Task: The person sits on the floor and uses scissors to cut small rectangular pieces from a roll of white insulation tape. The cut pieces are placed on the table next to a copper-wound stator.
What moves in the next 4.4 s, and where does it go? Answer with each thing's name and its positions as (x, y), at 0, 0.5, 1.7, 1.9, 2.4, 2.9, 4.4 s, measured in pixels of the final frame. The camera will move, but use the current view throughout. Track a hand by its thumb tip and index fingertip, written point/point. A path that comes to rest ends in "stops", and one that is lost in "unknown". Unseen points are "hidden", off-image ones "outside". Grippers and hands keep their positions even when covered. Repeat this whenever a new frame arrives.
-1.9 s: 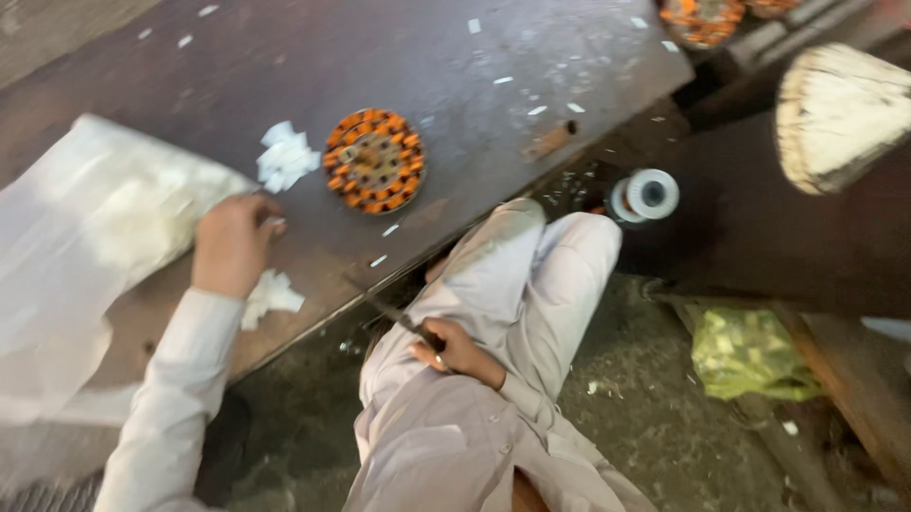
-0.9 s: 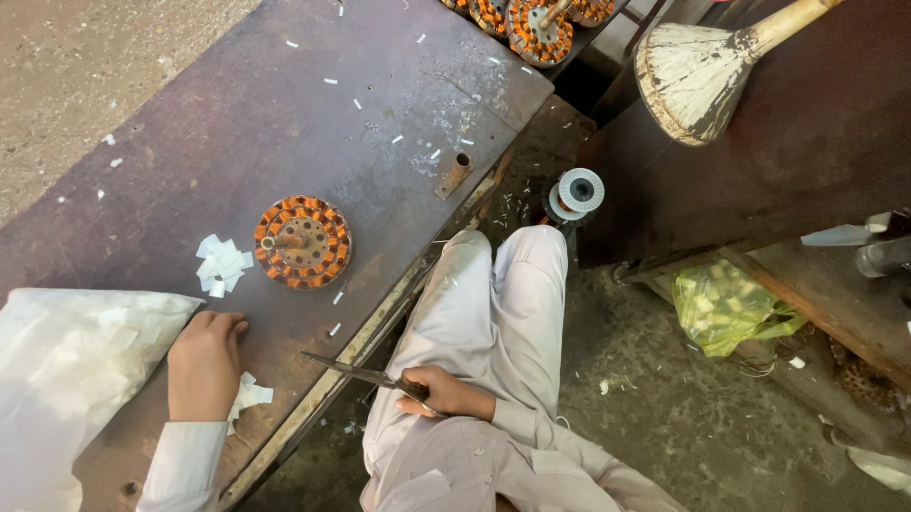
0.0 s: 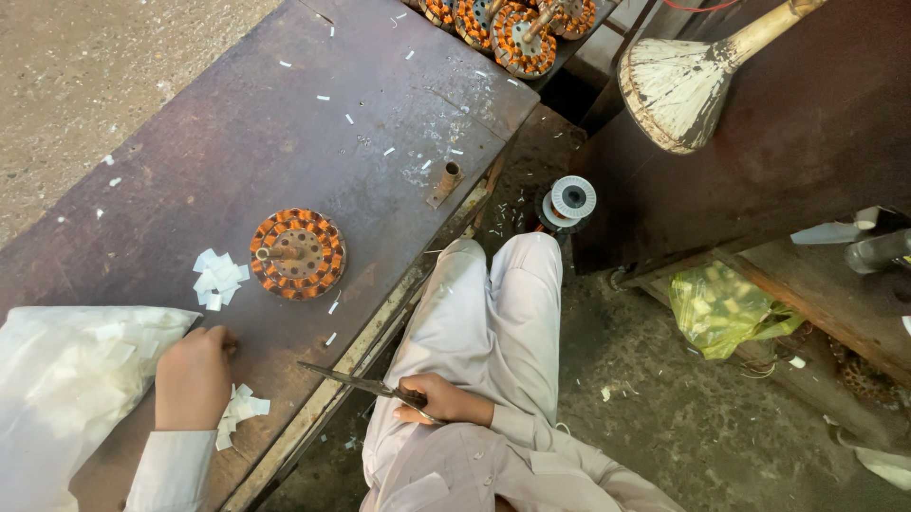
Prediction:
large metal scissors: (369, 385) (368, 387) (375, 346) (375, 349) (381, 356) (380, 358) (375, 364)
small white insulation piece: hidden (259, 323) (343, 340) (343, 340) (343, 349) (341, 351) (336, 359)
left hand: (226, 345)/(230, 343) (256, 326)/(250, 319) (345, 347)/(339, 339) (345, 347)/(339, 340) (347, 355)/(343, 348) (344, 356)/(340, 348) (339, 364)/(337, 361)
right hand: (396, 416)/(419, 407) (395, 417)/(419, 407) (384, 393)/(385, 367) (385, 394)/(386, 367) (395, 388)/(404, 375) (396, 389)/(414, 379) (387, 406)/(390, 380)

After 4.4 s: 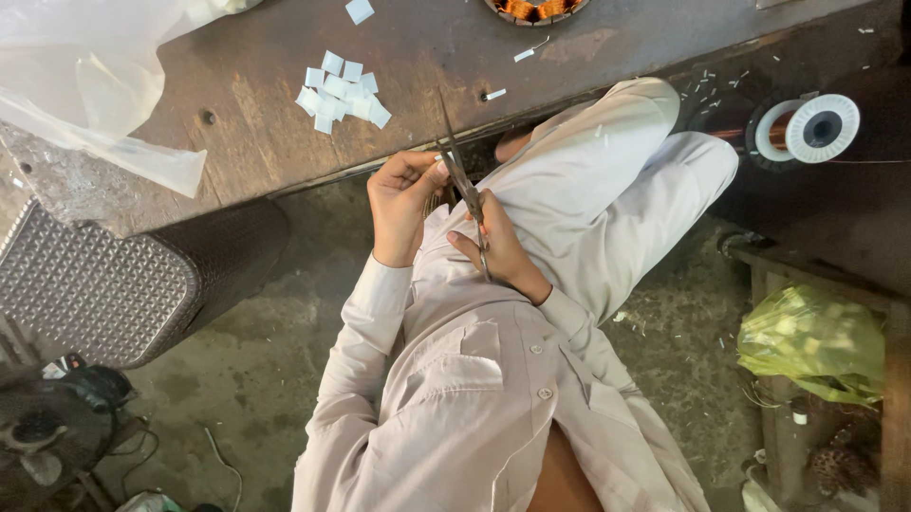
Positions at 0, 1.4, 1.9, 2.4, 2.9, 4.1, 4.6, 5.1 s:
large metal scissors: (465, 188) (456, 188) (459, 192) (504, 171) (507, 179) (509, 165) (508, 167) (465, 186)
small white insulation piece: (441, 158) (432, 167) (409, 150) (380, 130) (302, 66) hidden hidden hidden
small white insulation piece: (359, 10) (359, 10) (359, 10) (359, 10) (359, 10) (359, 10) outside (433, 88)
left hand: (441, 166)/(440, 161) (438, 175)/(433, 168) (438, 186)/(433, 181) (368, 150)/(367, 134) (297, 78)/(298, 77) (303, 44)/(311, 17) outside (429, 105)/(424, 76)
right hand: (449, 235)/(469, 215) (467, 235)/(479, 232) (465, 237)/(480, 223) (474, 224)/(480, 212) (478, 222)/(484, 216) (477, 219)/(484, 213) (477, 217)/(485, 212) (447, 231)/(464, 217)

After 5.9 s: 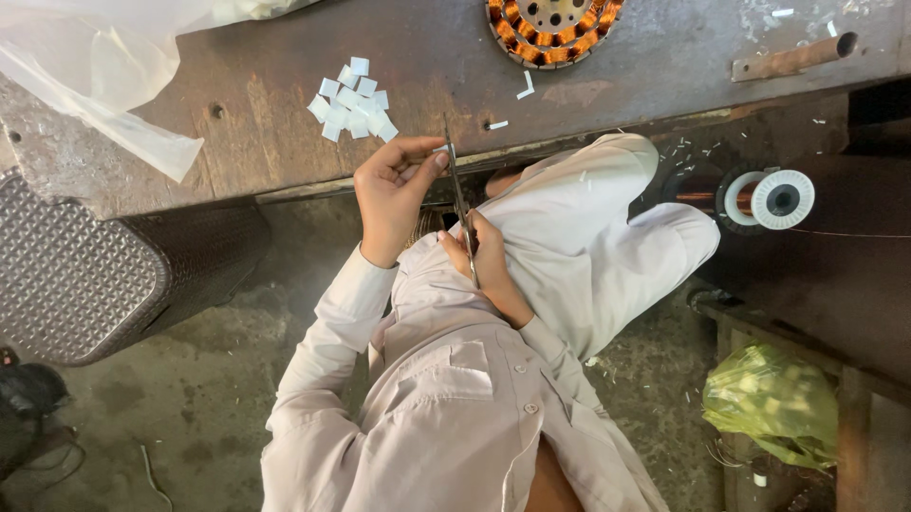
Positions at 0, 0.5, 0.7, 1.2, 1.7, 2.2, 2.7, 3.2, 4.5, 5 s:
small white insulation piece: (441, 151) (380, 99) (357, 82) (299, 40) stops
small white insulation piece: hidden hidden hidden hidden hidden (417, 30) (449, 148) (461, 171) (421, 125) hidden
left hand: (438, 158)/(437, 141) (372, 107)/(375, 90) (347, 80)/(362, 65) outside (389, 2)/outside (393, 40)/(411, 28) (447, 150)/(447, 136) (460, 177)/(459, 166) (408, 132)/(412, 125) (353, 55)/(351, 54)
right hand: (440, 236)/(465, 242) (438, 234)/(464, 243) (440, 232)/(464, 241) (438, 229)/(464, 238) (440, 229)/(466, 238) (440, 228)/(466, 238) (441, 236)/(463, 223) (438, 242)/(459, 207) (450, 220)/(473, 228) (451, 223)/(471, 229)

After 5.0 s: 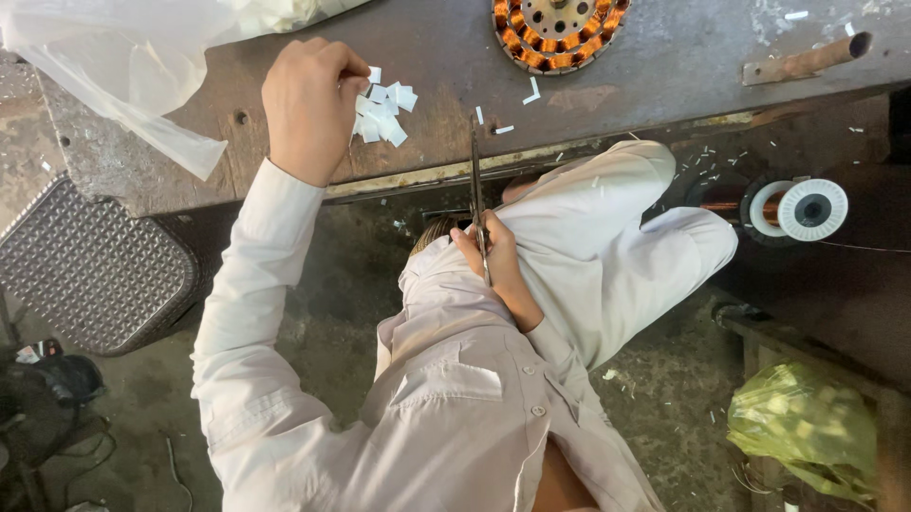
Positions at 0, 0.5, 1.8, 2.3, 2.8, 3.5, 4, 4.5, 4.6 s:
left hand: (360, 73)/(358, 72) outside outside outside outside (468, 40)/(471, 39) (457, 38)/(467, 30) (451, 161)/(451, 147) (453, 173)/(452, 160)
right hand: (454, 233)/(473, 239) (453, 230)/(471, 236) (455, 229)/(472, 234) (455, 235)/(472, 239) (459, 240)/(474, 244) (453, 233)/(467, 236) (457, 229)/(474, 233) (445, 246)/(470, 229) (444, 249)/(470, 231)

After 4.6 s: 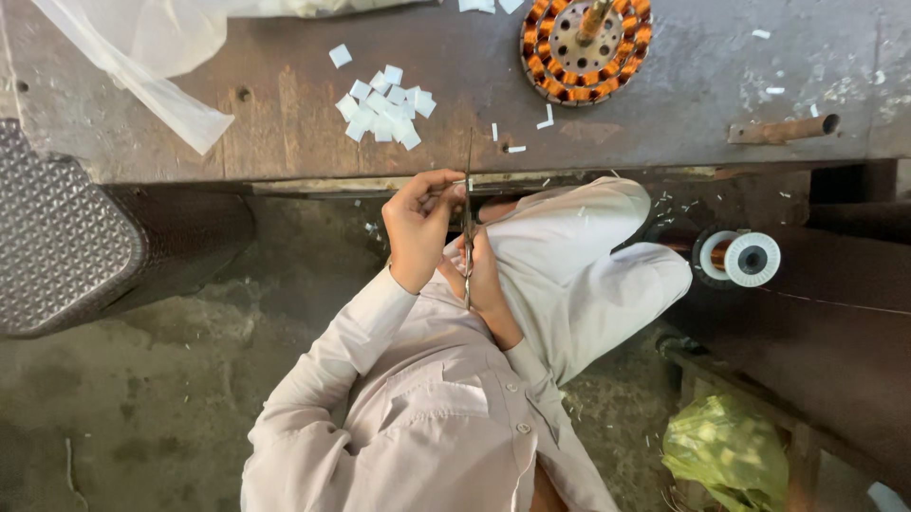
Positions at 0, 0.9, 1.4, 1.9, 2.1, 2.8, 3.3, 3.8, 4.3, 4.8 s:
small white insulation piece: (463, 183) (469, 191) (467, 198) (464, 204) (465, 208) hidden hidden hidden hidden hidden
left hand: (457, 189)/(457, 176) (464, 193)/(465, 185) (462, 200)/(462, 195) (458, 204)/(458, 199) (456, 209)/(457, 202) (411, 133)/(420, 124) (363, 93)/(377, 99) (367, 71)/(383, 68) outside (492, 2)/outside
right hand: (432, 260)/(459, 244) (440, 256)/(465, 241) (449, 251)/(470, 253) (452, 244)/(470, 253) (446, 252)/(469, 242) (453, 240)/(469, 251) stops

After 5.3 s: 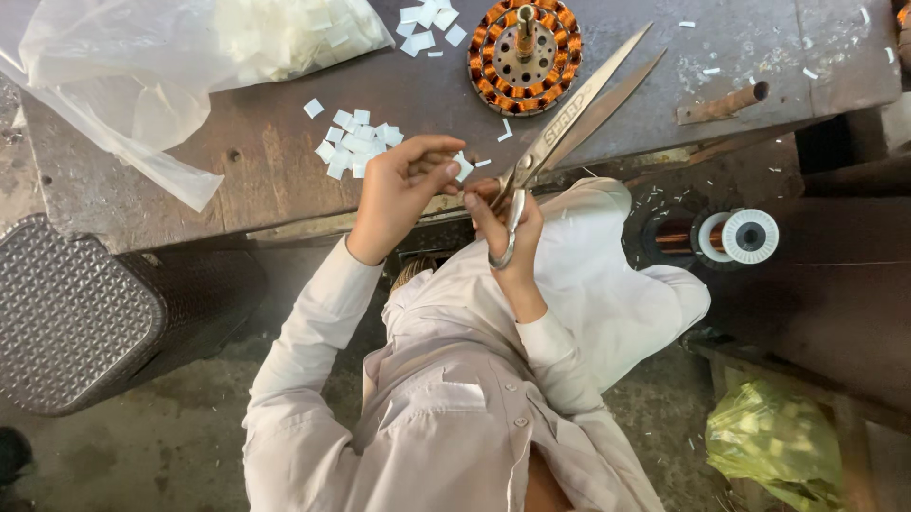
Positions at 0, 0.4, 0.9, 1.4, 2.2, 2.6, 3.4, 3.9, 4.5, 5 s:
large metal scissors: (530, 165) (541, 165) (435, 214) (449, 213) (513, 240) (463, 252) (444, 230) stops
small white insulation piece: (461, 166) (464, 175) (462, 169) (471, 184) hidden hidden (434, 209) (438, 210) (432, 208) (430, 212)
left hand: (457, 167)/(461, 146) (452, 174)/(459, 162) (453, 161)/(462, 154) (453, 191)/(466, 175) (445, 184)/(454, 168) (434, 172)/(442, 163) (430, 213)/(429, 204) stops
right hand: (469, 200)/(479, 192) (482, 182)/(499, 181) (477, 200)/(479, 198) (478, 216)/(485, 200) (474, 252)/(486, 252) (436, 281)/(445, 278) (415, 273)/(441, 250) (431, 266)/(445, 257) (433, 265)/(450, 267) (435, 261)/(453, 266)

